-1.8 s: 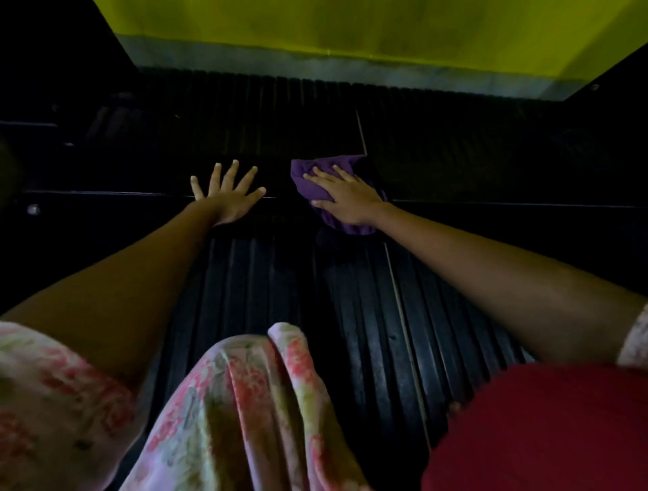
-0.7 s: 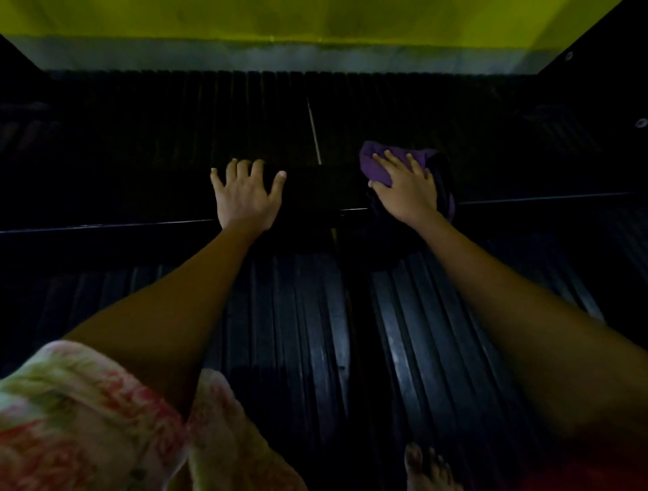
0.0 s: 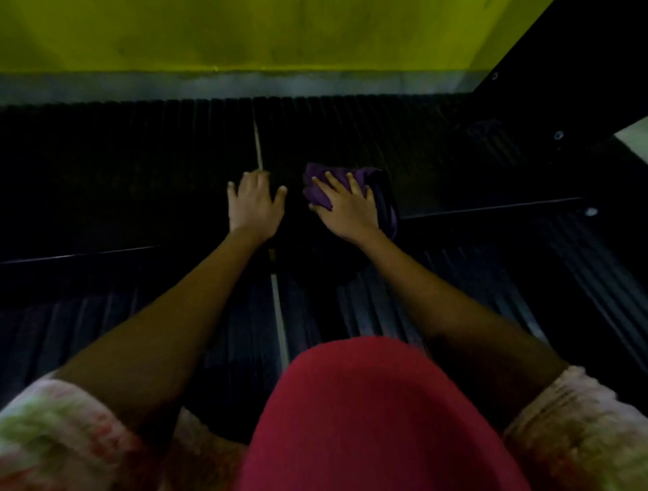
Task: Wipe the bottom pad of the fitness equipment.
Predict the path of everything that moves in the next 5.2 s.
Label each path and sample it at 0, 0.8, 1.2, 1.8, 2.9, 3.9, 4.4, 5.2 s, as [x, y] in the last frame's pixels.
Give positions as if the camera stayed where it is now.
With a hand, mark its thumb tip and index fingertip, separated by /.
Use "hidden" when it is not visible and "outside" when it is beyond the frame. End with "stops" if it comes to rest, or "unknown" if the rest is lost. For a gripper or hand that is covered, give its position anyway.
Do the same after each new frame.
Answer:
purple and black towel: [346, 194] [408, 192] [417, 188] [488, 183] [551, 186] [594, 174] [593, 182] outside
left hand: [281, 190]/[262, 176] [312, 180]/[278, 176] [373, 189]/[352, 181] [389, 182]/[370, 180] [483, 180]/[460, 168] stops
right hand: [310, 204]/[315, 175] [378, 203]/[381, 176] [393, 200]/[395, 174] [461, 184]/[464, 166] [524, 179]/[534, 163] [565, 165]/[586, 157] [567, 167]/[577, 151] outside

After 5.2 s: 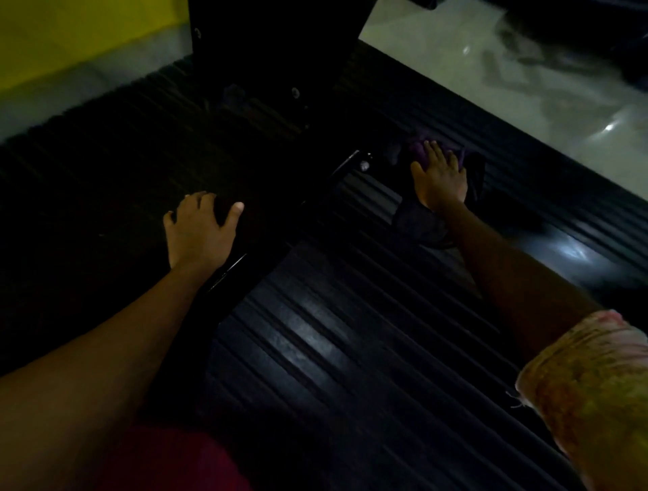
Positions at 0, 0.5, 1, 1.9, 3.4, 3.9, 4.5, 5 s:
purple and black towel: [437, 176] [504, 219] [566, 258] outside [478, 204] [380, 138] [327, 156] [302, 173]
left hand: [235, 203]/[208, 194] [235, 205]/[209, 195] [250, 207]/[229, 184] [465, 247]/[490, 200] [324, 210]/[327, 163] [319, 186]/[325, 157] [305, 175]/[307, 148] [210, 234]/[188, 209]
right hand: [415, 163]/[431, 141] [484, 204]/[501, 182] [544, 239]/[562, 216] outside [453, 188]/[466, 164] [349, 127]/[355, 107] [306, 153]/[296, 136] [277, 182]/[273, 147]

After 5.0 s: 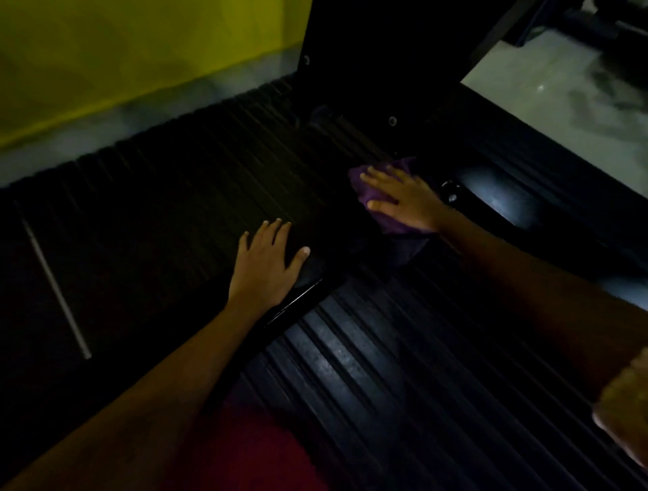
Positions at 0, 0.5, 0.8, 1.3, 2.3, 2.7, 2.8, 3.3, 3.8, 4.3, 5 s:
purple and black towel: [390, 197] [358, 217] [360, 217] [302, 268] [149, 372] [80, 418] [29, 453] outside outside outside outside
left hand: [304, 245]/[285, 218] [297, 243]/[283, 224] [246, 276]/[227, 248] [208, 272]/[211, 247] outside outside outside outside outside outside unknown
right hand: [366, 203]/[366, 170] [321, 231]/[324, 194] [314, 220]/[340, 183] [312, 303]/[281, 241] [149, 452]/[108, 364] outside/[33, 409] outside outside outside outside unknown

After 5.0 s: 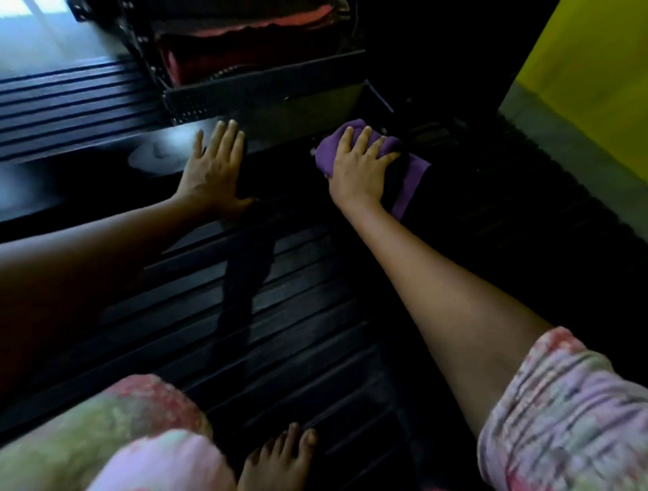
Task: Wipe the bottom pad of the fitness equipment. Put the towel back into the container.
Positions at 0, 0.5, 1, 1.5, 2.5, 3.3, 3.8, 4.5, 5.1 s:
purple and black towel: [367, 162] [348, 153] [319, 130] [229, 132] [88, 170] outside outside [134, 242] hidden
left hand: [251, 202]/[235, 132] [255, 205]/[234, 128] [142, 203]/[92, 139] [141, 212]/[92, 128] outside outside [128, 372]/[153, 359] [154, 394]/[169, 374] unknown
right hand: [334, 166]/[352, 125] [329, 157]/[316, 125] [278, 120]/[295, 96] [187, 136]/[199, 99] [21, 176]/[38, 132] outside outside [131, 132]/[66, 183] unknown

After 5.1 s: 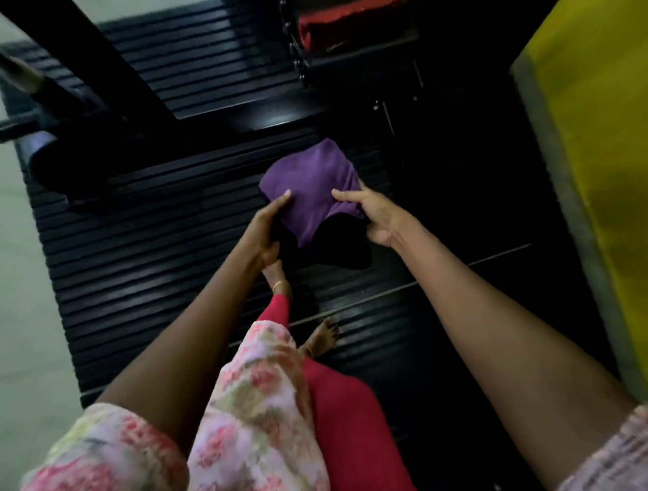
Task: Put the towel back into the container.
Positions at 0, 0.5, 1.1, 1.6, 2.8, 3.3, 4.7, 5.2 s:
purple and black towel: [316, 199] [160, 296] outside outside hidden hidden outside outside
left hand: [291, 192]/[312, 199] [115, 294]/[138, 293] outside outside unknown
right hand: [330, 196]/[326, 179] [173, 289]/[168, 254] outside outside unknown

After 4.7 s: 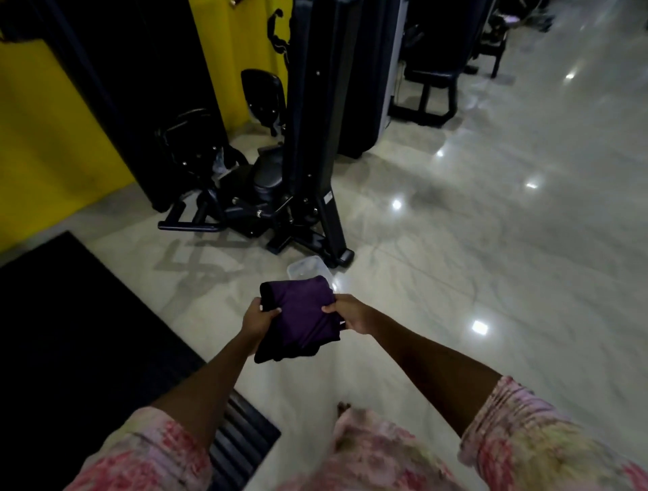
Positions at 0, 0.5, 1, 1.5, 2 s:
purple and black towel: [299, 318] [264, 247] [273, 216] [288, 220] [308, 255]
left hand: [278, 310]/[271, 304] [250, 238]/[246, 235] [265, 210]/[267, 210] [285, 216]/[285, 217] [301, 251]/[301, 251]
right hand: [322, 314]/[319, 304] [283, 246]/[285, 245] [287, 219]/[288, 224] [295, 221]/[293, 228] [310, 259]/[309, 267]

